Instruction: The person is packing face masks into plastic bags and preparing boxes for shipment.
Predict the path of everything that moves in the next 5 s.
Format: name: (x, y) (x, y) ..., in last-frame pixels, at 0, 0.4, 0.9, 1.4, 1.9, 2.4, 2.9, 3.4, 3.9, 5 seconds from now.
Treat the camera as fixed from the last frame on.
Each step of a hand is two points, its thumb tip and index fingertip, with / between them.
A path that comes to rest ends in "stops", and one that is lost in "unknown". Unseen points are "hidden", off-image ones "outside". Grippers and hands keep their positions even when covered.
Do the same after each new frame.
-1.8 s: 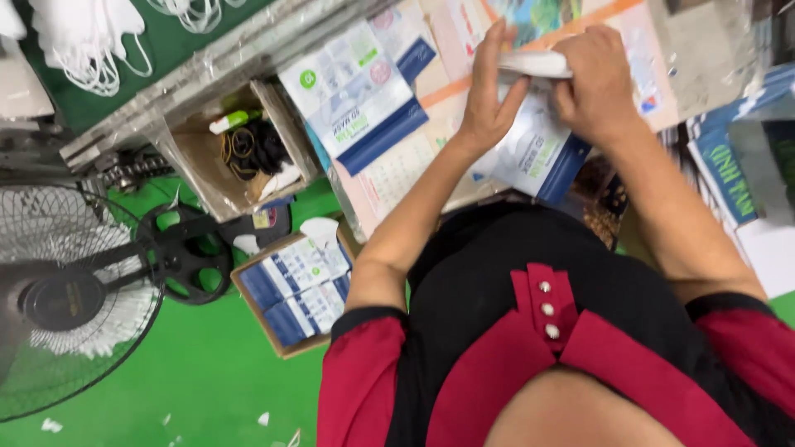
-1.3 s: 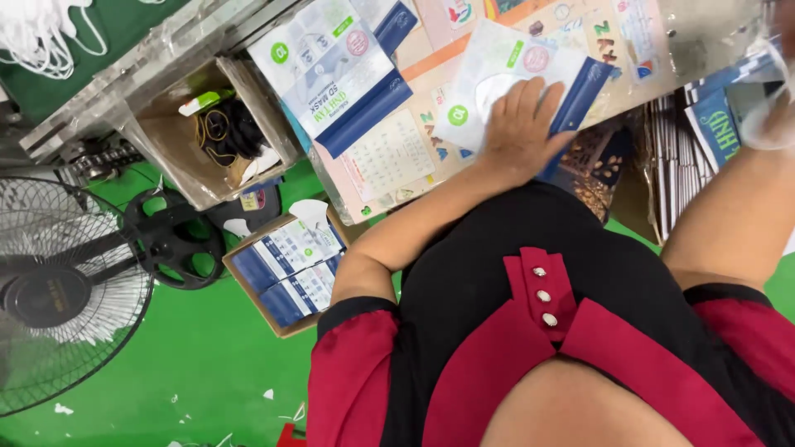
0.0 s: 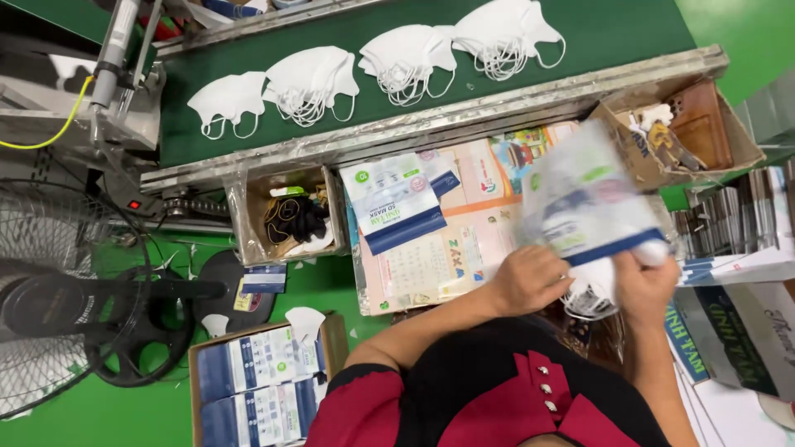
stack of white masks: (599, 276) (539, 257) (561, 196) (568, 201) (560, 233) (583, 194) stops
white and blue plastic mask bag: (584, 205) (521, 193) (569, 181) (587, 193) (563, 219) (583, 183) stops
stack of white masks: (503, 35) (503, 35) (503, 35) (503, 35) (503, 35) (503, 35) (504, 52) (537, 174) (523, 220) (500, 227)
left hand: (571, 281)/(563, 272) (532, 234)/(535, 222) (559, 247)/(557, 232) (567, 266)/(572, 246) (521, 226)/(525, 218) (511, 194)/(492, 170) (490, 211)/(469, 184) (507, 221)/(499, 187) (512, 244)/(501, 208) (390, 235)/(390, 230)
right hand: (618, 250)/(625, 231) (559, 254)/(555, 239) (566, 238)/(571, 219) (571, 241)/(575, 211) (600, 231)/(626, 202) (610, 111)/(624, 87) (514, 54)/(535, 37) (536, 220)/(553, 164) (526, 245)/(527, 218) (503, 219)/(499, 204)

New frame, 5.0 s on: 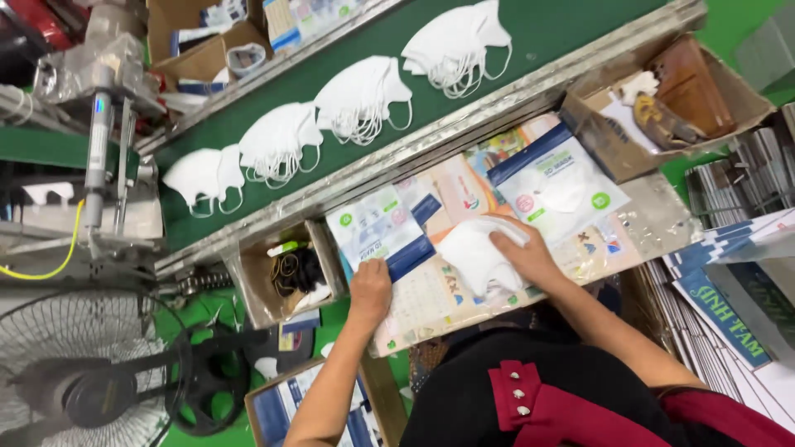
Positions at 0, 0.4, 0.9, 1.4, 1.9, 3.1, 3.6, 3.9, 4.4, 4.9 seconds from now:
stack of white masks: (482, 252) (500, 249) (547, 259) (508, 211) (506, 197) (569, 217) (553, 214) stops
white and blue plastic mask bag: (380, 233) (470, 213) (504, 218) (506, 189) (512, 189) (570, 204) (549, 208) stops
stack of white masks: (363, 97) (363, 97) (363, 97) (363, 97) (363, 97) (363, 97) (363, 97) (384, 138) (433, 227) (466, 239)
left hand: (386, 271)/(385, 266) (458, 237)/(451, 242) (484, 264)/(470, 237) (514, 244)/(504, 221) (532, 256)/(531, 247) (492, 238)/(472, 212) (432, 287)/(416, 271) (400, 288)/(384, 278) (429, 246)/(406, 212) (465, 255)/(446, 228)
right hand: (491, 236)/(484, 220) (502, 227)/(499, 210) (535, 234)/(538, 207) (533, 240)/(526, 227) (531, 241)/(526, 220) (621, 159)/(627, 154) unknown

